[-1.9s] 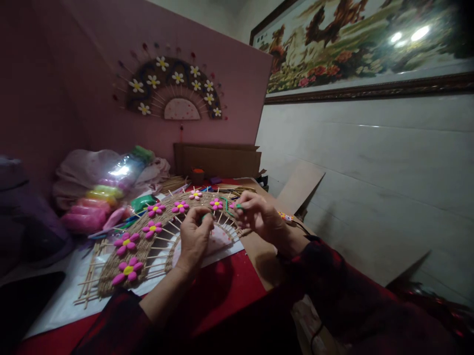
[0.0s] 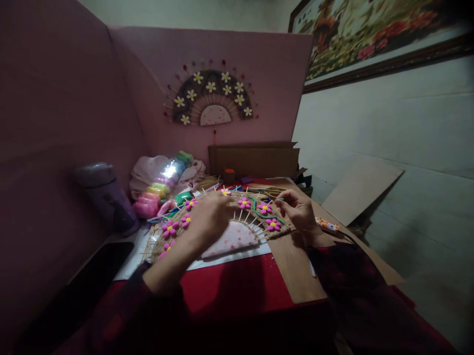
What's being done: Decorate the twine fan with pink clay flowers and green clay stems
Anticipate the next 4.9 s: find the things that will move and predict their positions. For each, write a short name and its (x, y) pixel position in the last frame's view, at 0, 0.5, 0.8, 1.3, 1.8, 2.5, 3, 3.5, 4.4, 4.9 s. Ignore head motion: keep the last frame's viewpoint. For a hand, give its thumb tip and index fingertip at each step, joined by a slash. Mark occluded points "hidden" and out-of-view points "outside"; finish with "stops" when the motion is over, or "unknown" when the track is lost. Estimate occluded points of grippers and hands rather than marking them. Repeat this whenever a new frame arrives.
green clay stem piece: (280, 200) (261, 212) (259, 211) (249, 211) (252, 217) (258, 220) (254, 216) (254, 216) hidden hidden
left hand: (234, 207)/(235, 205) (268, 218)/(271, 209) (259, 211)/(260, 214) (255, 210)/(254, 209) (258, 213)/(257, 215) (264, 217)/(254, 226) (258, 213)/(254, 218) (259, 213)/(254, 218) (267, 237)/(271, 203) unknown
right hand: (273, 200)/(278, 201) (263, 210)/(269, 209) (270, 203)/(266, 209) (287, 192)/(281, 203) (287, 192)/(281, 202) (289, 192)/(283, 202) (290, 192)/(283, 203) (289, 192)/(284, 202) (292, 212)/(261, 170) (296, 208)/(276, 164)

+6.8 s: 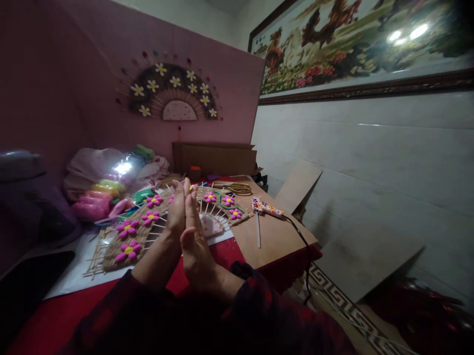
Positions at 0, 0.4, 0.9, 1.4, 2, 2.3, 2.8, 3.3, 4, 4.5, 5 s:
green clay stem piece: hidden (193, 209) (206, 207) (213, 194) (205, 196) (201, 186) stops
right hand: (188, 229)/(193, 191) (186, 206)/(182, 194) (203, 189)/(200, 187) (218, 194)/(216, 185) (208, 195)/(209, 195) (207, 188)/(206, 187) (208, 186)/(207, 186) (209, 187)/(209, 186) (219, 190)/(213, 190) (216, 187)/(211, 187) (217, 190)/(209, 189)

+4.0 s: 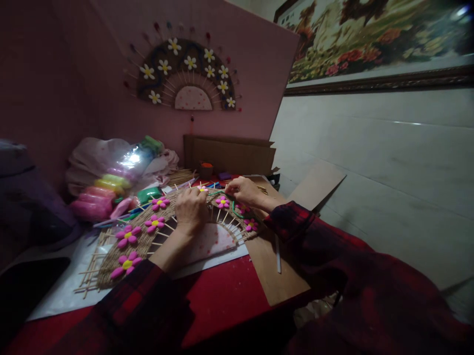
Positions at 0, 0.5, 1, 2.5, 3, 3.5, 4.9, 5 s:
green clay stem piece: (216, 192) (215, 191) (215, 192) (211, 196) (211, 196) (211, 195) (208, 201) (208, 201)
left hand: (206, 195)/(206, 195) (202, 196)/(202, 197) (202, 196)/(203, 196) (207, 201)/(208, 200) (209, 201)/(211, 198) (206, 199)/(209, 196) (198, 199)/(204, 195) (193, 198)/(199, 194)
right hand: (234, 193)/(226, 193) (231, 191)/(224, 189) (231, 194)/(221, 192) (220, 199)/(214, 195) (220, 198)/(212, 194) (218, 200)/(212, 196) (219, 201)/(211, 200) (219, 203)/(210, 202)

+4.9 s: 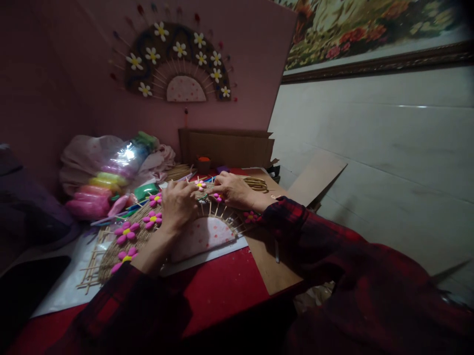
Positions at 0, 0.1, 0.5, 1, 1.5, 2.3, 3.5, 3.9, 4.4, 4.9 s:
patterned hot glue gun: hidden hidden hidden hidden hidden hidden (281, 207) (278, 207) (288, 174) (214, 182)
left hand: (194, 194)/(200, 190) (189, 193)/(195, 189) (189, 194)/(194, 195) (191, 194)/(197, 190) (196, 198)/(203, 194) (196, 197)/(202, 192) (193, 193)/(197, 189) (182, 190)/(187, 185) (213, 206)/(215, 208) (226, 231)/(228, 237)
right hand: (216, 196)/(208, 195) (216, 197)/(207, 197) (216, 197)/(208, 197) (236, 186)/(225, 184) (231, 191)/(219, 187) (214, 195)/(209, 190) (292, 219)/(285, 207) (284, 214)/(279, 204) (277, 186)/(285, 192) (208, 196)/(229, 202)

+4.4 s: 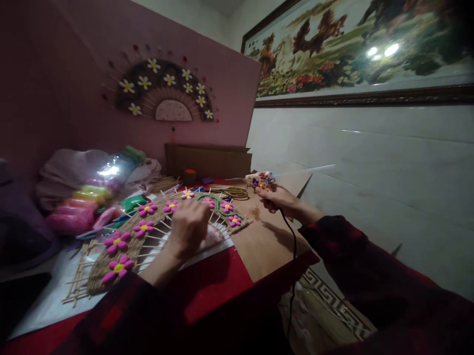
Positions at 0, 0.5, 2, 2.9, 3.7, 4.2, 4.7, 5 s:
patterned hot glue gun: (262, 180) (204, 189) (199, 189) (197, 192) (191, 191) (189, 190) (185, 188) (183, 188)
left hand: (204, 210)/(205, 212) (216, 231)/(218, 237) (218, 232)/(218, 239) stops
right hand: (255, 190)/(261, 195) (200, 201)/(217, 207) (194, 202)/(212, 203) (190, 204)/(207, 206) (184, 204)/(202, 206) (183, 202)/(202, 205) (179, 200)/(199, 205) (177, 200)/(197, 202)

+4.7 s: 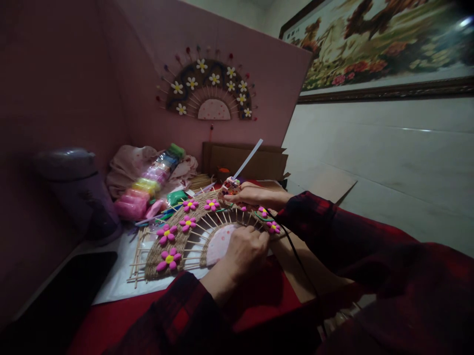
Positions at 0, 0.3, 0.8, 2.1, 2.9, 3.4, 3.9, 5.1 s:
patterned hot glue gun: (230, 186) (229, 186) (226, 184) (221, 180) (216, 182) (214, 181) (212, 183) (212, 187)
right hand: (225, 198)/(243, 205) (223, 198)/(241, 202) (219, 197)/(236, 199) (212, 192)/(228, 197) (207, 192)/(226, 197) (204, 194)/(225, 196) (203, 197)/(224, 198) (203, 201)/(227, 202)

